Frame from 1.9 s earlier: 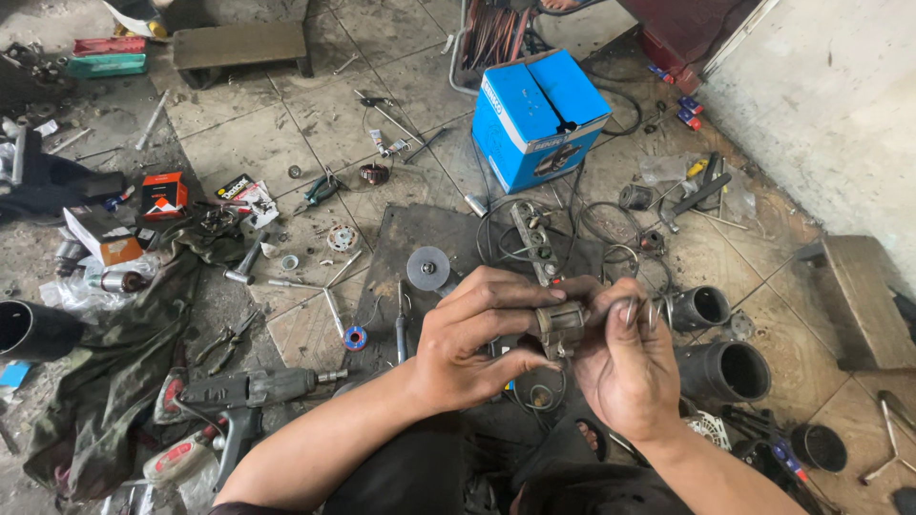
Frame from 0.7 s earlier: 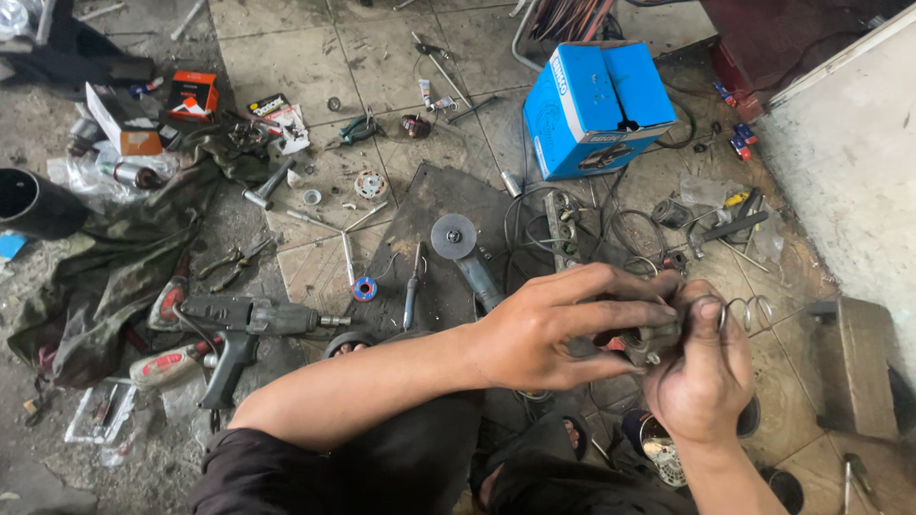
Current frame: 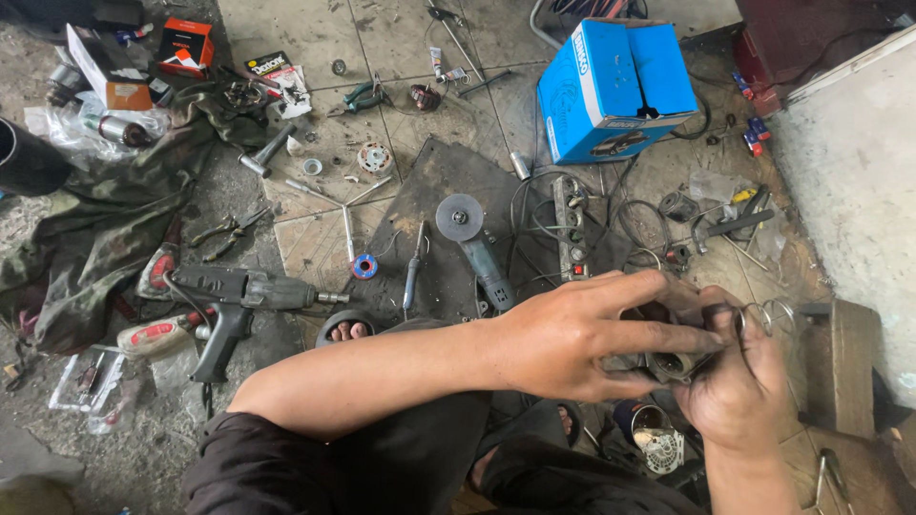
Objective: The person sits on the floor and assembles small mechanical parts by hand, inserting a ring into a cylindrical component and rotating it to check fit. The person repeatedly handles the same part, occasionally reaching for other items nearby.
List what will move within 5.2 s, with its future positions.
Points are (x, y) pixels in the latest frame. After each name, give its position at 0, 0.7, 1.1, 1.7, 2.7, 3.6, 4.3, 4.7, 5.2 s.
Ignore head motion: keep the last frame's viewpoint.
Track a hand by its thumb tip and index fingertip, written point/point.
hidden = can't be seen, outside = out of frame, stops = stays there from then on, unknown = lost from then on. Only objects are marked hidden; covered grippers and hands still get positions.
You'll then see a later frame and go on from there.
cylindrical metal housing: (673, 358) (662, 345) (657, 335) (656, 346) (666, 358) (663, 378) (656, 347) (647, 332) (647, 333)
metal coil spring: (764, 319) (745, 320) (709, 331) (707, 293) hidden hidden hidden hidden hidden
left hand: (650, 392)/(711, 344) (634, 378)/(692, 322) (624, 338)/(676, 320) (639, 392)/(702, 336) (656, 398)/(695, 330) (652, 414)/(693, 343) (648, 383)/(685, 309) (647, 376)/(681, 296) (652, 377)/(671, 293)
right hand: (725, 315)/(702, 294) (701, 311)/(678, 319) (677, 315)/(658, 322) (674, 295)/(650, 294) (678, 338)/(726, 289) (646, 343)/(669, 324) (664, 339)/(672, 328) (658, 340)/(660, 327) (655, 351)/(644, 340)

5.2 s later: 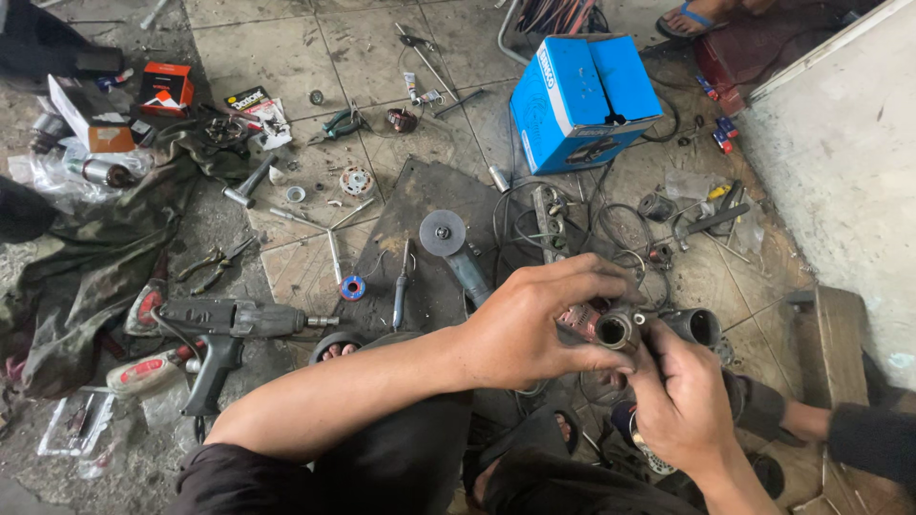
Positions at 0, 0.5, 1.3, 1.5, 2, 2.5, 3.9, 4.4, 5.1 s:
cylindrical metal housing: (617, 329) (619, 323) (643, 329) (651, 332) (645, 331) (634, 321) (603, 309) (620, 312) (667, 316)
metal coil spring: hidden hidden hidden hidden hidden hidden (658, 332) (665, 332) (700, 330)
left hand: (621, 369)/(632, 289) (629, 370)/(630, 284) (639, 377)/(638, 294) (643, 383)/(641, 299) (644, 377)/(641, 289) (632, 359)/(638, 284) (621, 346)/(635, 287) (608, 352)/(646, 282) (592, 316)/(611, 254)
right hand: (628, 347)/(618, 338) (641, 341)/(632, 322) (669, 353)/(666, 321) (677, 352)/(672, 322) (664, 366)/(662, 318) (672, 331)/(676, 344) (633, 318)/(660, 354) (638, 311)/(650, 325) (662, 309)/(690, 342)

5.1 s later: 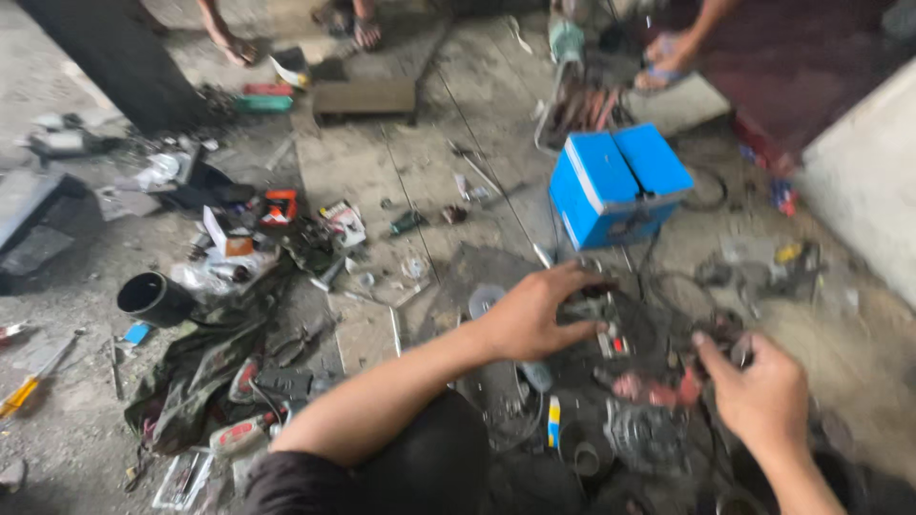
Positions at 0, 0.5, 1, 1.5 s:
cylindrical metal housing: (704, 340) (774, 363) (774, 365) (774, 371)
metal coil spring: (741, 352) (821, 386) (816, 389) (816, 395)
black round alternator cover: (651, 435) (651, 435) (654, 419) (598, 363)
left hand: (599, 330)/(610, 277) (603, 393)/(611, 362) (655, 474)/(644, 397) (603, 405)/(583, 348)
right hand: (697, 334)/(734, 365) (780, 362)/(804, 390) (781, 366)/(808, 397) (782, 374)/(814, 409)

